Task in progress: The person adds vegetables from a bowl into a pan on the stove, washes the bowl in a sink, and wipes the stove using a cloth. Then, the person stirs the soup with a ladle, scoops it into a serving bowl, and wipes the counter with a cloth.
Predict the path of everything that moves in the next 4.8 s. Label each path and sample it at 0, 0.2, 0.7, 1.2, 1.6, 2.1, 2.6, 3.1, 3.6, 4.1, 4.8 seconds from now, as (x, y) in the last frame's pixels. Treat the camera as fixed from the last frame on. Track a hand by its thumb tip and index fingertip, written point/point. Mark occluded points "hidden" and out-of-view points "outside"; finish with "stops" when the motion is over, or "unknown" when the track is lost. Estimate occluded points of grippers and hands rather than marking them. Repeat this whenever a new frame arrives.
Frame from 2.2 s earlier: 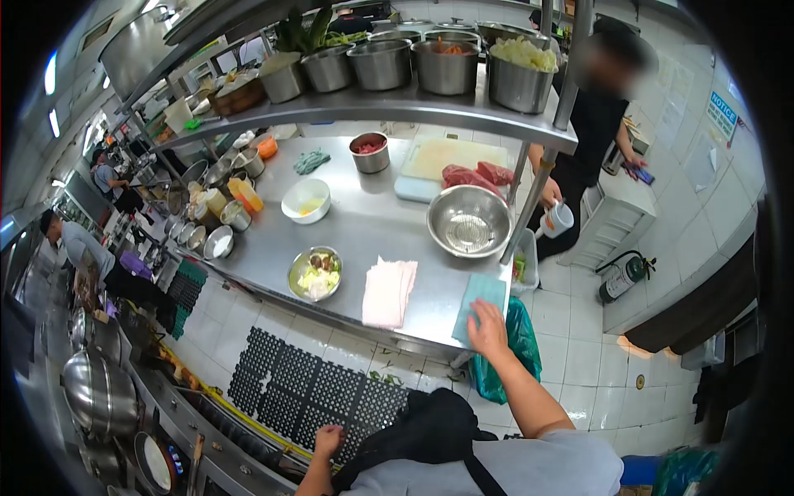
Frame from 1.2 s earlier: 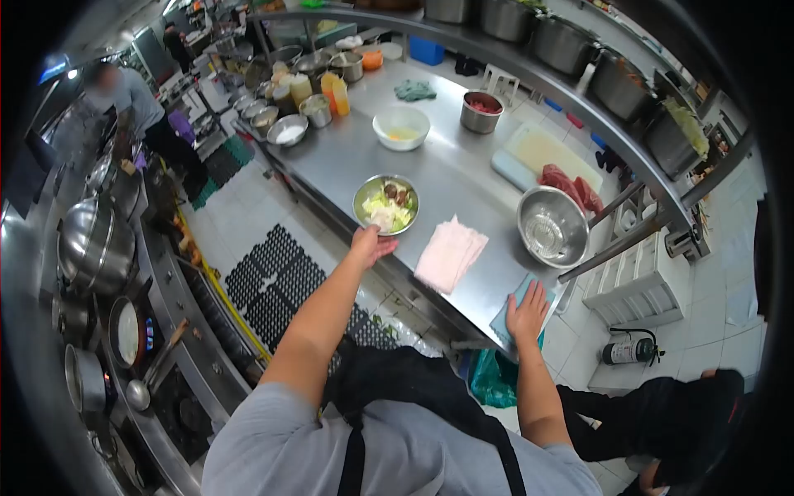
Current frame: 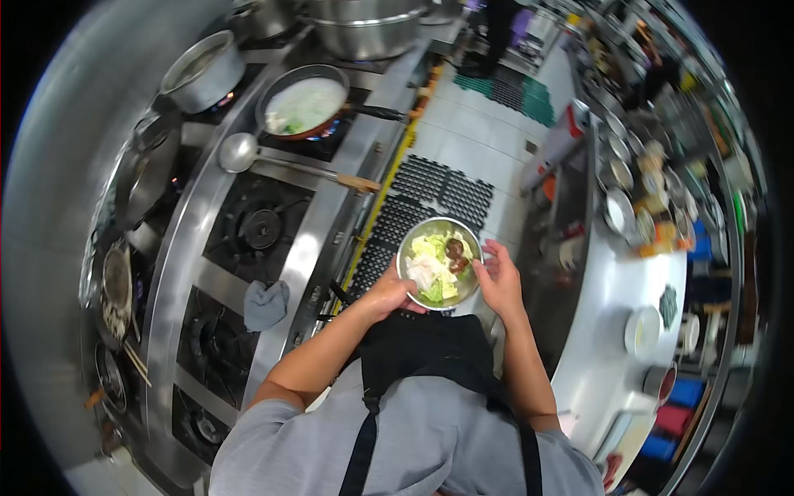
small steel bowl: (440, 263) (429, 232) (374, 192) (325, 263) (274, 214) (268, 176) (257, 154) (259, 161) (263, 156) (280, 78) (255, 84)
long steel ladle with wooden handle: (293, 166) (293, 166) (293, 166) (285, 166) (352, 75) (354, 91) (361, 75) (373, 89) (357, 90) (360, 76) (365, 87)
chopped cabbage and mushrooms: (438, 264) (428, 236) (374, 200) (329, 267) (280, 223) (269, 196) (257, 179) (260, 189) (263, 187) (275, 104) (303, 114)
left hand: (418, 287)/(419, 254) (410, 256)/(401, 229) (370, 217)/(362, 213) (333, 289)/(326, 283) (282, 240)/(276, 236) (286, 195)/(274, 200) (272, 173)/(263, 180) (274, 180)/(264, 186) (278, 175)/(264, 185) (271, 104)/(250, 97) (254, 108)/(230, 107)
right hand: (478, 260)/(486, 242) (460, 222)/(455, 213) (383, 167)/(381, 170) (309, 166)/(316, 172) (405, 89)/(406, 86) (409, 74)/(409, 71) (429, 50)/(424, 47) (434, 54)/(428, 49) (418, 61)/(414, 57) (429, 50)/(423, 45) (433, 63)/(431, 61)

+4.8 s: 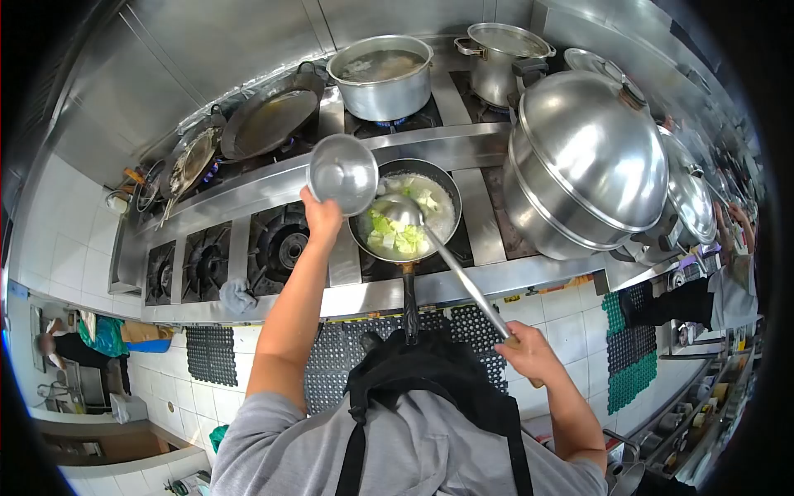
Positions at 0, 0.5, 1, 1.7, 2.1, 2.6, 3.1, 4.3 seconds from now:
small steel bowl: (342, 175) (271, 238) (217, 349) (208, 420) (170, 415) (156, 428) (113, 340) (152, 274)
long steel ladle with wooden handle: (455, 268) (457, 238) (467, 229) hidden hidden hidden hidden hidden
left hand: (328, 195)/(314, 170) (280, 266)/(291, 254) (235, 367)/(240, 355) (222, 435)/(222, 432) (179, 428)/(181, 423) (163, 434)/(166, 433) (115, 350)/(118, 349) (142, 233)/(151, 238)
right hand: (501, 344)/(510, 335) (506, 312)/(510, 296) (489, 303)/(497, 289) (269, 314)/(263, 290) (174, 348)/(172, 342) (134, 343)/(135, 342) (124, 320)/(126, 319) (116, 252)/(117, 257)

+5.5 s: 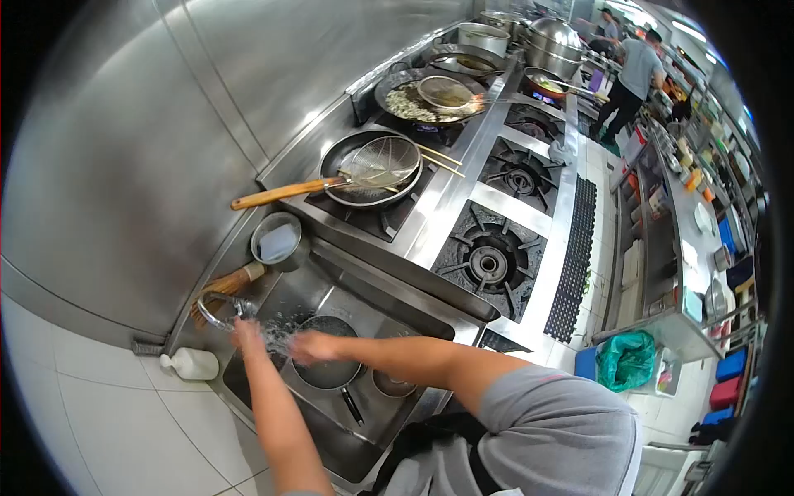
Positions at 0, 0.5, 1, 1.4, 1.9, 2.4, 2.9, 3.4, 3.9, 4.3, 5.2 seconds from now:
grey cloth: (557, 151) (557, 151) (557, 151) (557, 151) (557, 151) (557, 151) (557, 151) (569, 151) (572, 120) (569, 100) (604, 123)
left hand: (236, 310)/(238, 312) (268, 325)/(249, 306) (333, 402)/(319, 398) (383, 378)/(379, 378) (559, 350)/(551, 345) (584, 302)/(575, 302) (590, 170)/(583, 167) (578, 152)/(567, 145) (581, 126)/(575, 115) (576, 105)/(572, 98) (599, 117)/(597, 119)
right hand: (298, 350)/(297, 349) (533, 375)/(530, 372) (582, 455)/(581, 457) (601, 406)/(601, 407) (604, 420)/(603, 422) (581, 441)/(581, 442) (644, 313)/(643, 316) (635, 282)/(635, 284) (644, 187)/(644, 190) (637, 164)/(638, 166) (604, 119)/(598, 122)

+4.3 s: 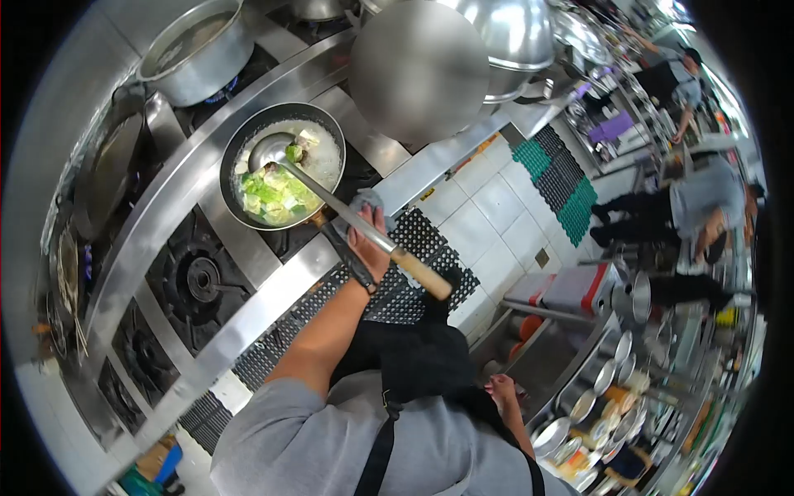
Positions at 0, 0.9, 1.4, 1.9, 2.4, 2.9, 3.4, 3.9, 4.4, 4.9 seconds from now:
grey cloth: (366, 207) (402, 318) (277, 291) (254, 296) (208, 200) (131, 286) (174, 371) (240, 257) (131, 282) (179, 203)
left hand: (379, 228)/(375, 206) (366, 321)/(385, 303) (216, 430)/(213, 403) (314, 472)/(318, 463) (277, 466)/(282, 464) (268, 472)/(273, 471) (259, 491)/(264, 490) (241, 478)/(245, 475) (208, 472)/(213, 472) (242, 480)/(245, 479)
right hand: (491, 373)/(490, 375) (419, 306)/(409, 296) (308, 303)/(320, 281) (264, 315)/(250, 286) (196, 206)/(200, 183) (127, 301)/(122, 295) (174, 385)/(166, 363) (245, 262)/(249, 243) (133, 291)/(121, 290) (188, 204)/(181, 193)

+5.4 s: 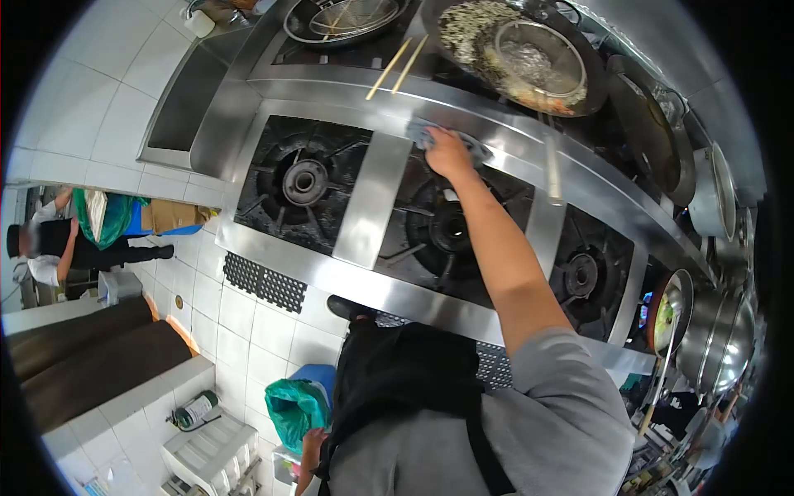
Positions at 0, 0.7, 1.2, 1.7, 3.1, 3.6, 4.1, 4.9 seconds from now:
grey cloth: (444, 139) (340, 269) (347, 122) (232, 187) (533, 405) (488, 390) (515, 322) (518, 316)
left hand: (328, 423)/(326, 420) (246, 360)/(250, 360) (256, 413)/(260, 414) (274, 400)/(278, 399) (386, 372)/(392, 365) (491, 374)/(490, 360) (512, 311)/(529, 284) (478, 378)/(471, 367)
right hand: (427, 141)/(428, 126) (319, 285)/(337, 255) (342, 114)/(352, 106) (235, 189)/(242, 186) (534, 416)/(567, 394) (476, 431)/(493, 408) (599, 422)/(604, 416) (663, 403)/(666, 399)

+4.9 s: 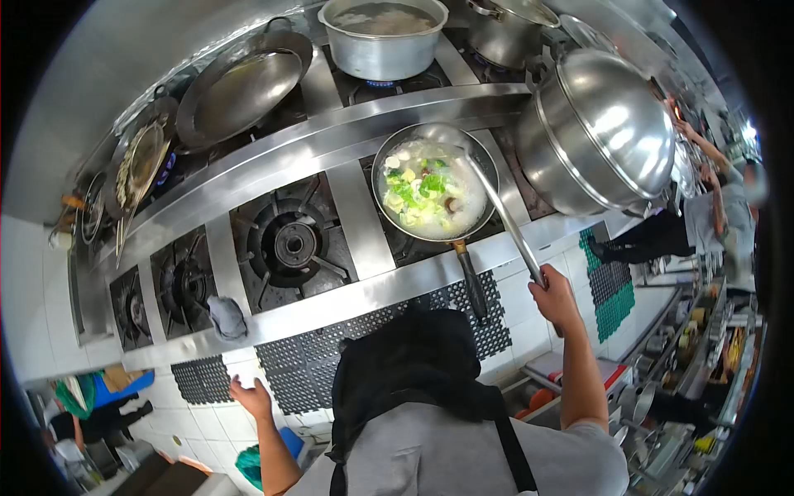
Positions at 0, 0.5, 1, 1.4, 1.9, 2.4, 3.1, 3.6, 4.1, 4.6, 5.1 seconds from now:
long steel ladle with wooden handle: (499, 208) (536, 221) (511, 167) (491, 144) (492, 135) (496, 138) (493, 133) (493, 137) (466, 135) (262, 358) (187, 403)
left hand: (254, 380)/(235, 373) (316, 407)/(308, 405) (356, 430)/(354, 431) (386, 432)/(385, 431) (382, 434)/(382, 434) (380, 436)/(381, 437) (375, 433)/(375, 433) (376, 434)/(377, 435) (378, 430)/(378, 431) (377, 447)/(378, 446) (340, 469)/(343, 468)
right hand: (535, 282)/(538, 273) (566, 298)/(568, 299) (613, 171)/(603, 158) (573, 130)/(554, 123) (571, 132)/(556, 116) (570, 137)/(559, 123) (561, 115)/(554, 113) (558, 121)/(555, 118) (596, 115)/(584, 109) (262, 359)/(259, 366) (161, 401)/(160, 401)

